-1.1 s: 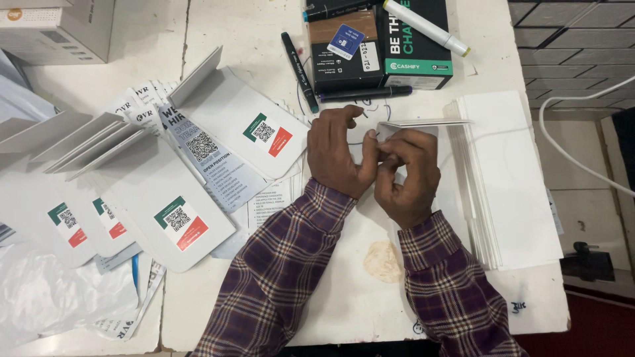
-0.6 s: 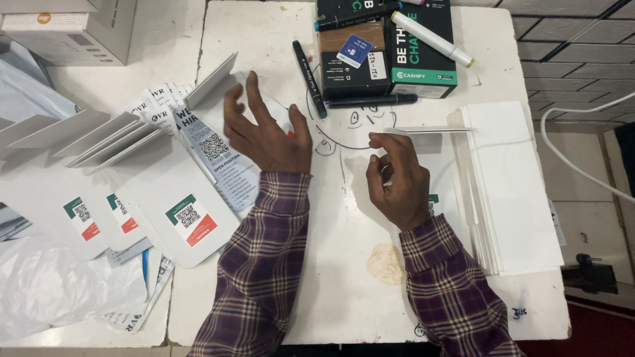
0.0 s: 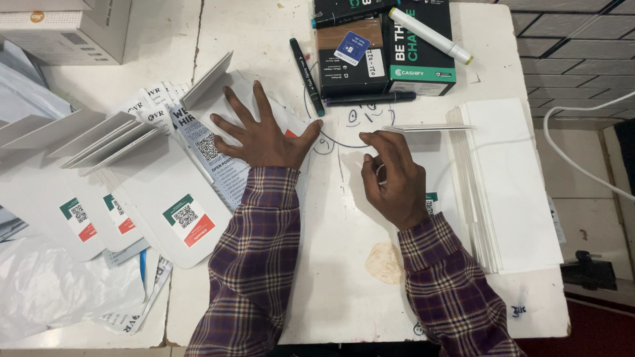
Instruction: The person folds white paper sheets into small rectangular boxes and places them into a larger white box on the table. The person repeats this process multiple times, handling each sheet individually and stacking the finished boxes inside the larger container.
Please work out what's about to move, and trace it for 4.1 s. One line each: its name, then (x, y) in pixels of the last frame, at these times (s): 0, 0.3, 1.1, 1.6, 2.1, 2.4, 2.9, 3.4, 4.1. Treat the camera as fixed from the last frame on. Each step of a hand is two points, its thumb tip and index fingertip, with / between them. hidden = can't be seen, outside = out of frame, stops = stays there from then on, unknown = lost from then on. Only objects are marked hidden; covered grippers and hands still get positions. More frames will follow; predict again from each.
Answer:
folded white card with QR sticker: (236, 109) (238, 108) (239, 107) (252, 70) (353, 101) (365, 106) (382, 116) (363, 124) (403, 161)
left hand: (318, 130)/(255, 83) (332, 151)/(275, 93) (319, 118)/(303, 97) (306, 113)/(293, 91) (392, 175)/(397, 160) (407, 199)/(419, 183) (347, 147)/(317, 93) (339, 126)/(338, 109) (377, 176)/(382, 137)
right hand: (368, 157)/(365, 134) (368, 158)/(364, 136) (371, 156)/(365, 138) (381, 151)/(375, 137) (409, 151)/(378, 128) (427, 145)/(387, 132) (404, 157)/(394, 129) (378, 154)/(406, 115) (356, 214)/(430, 155)

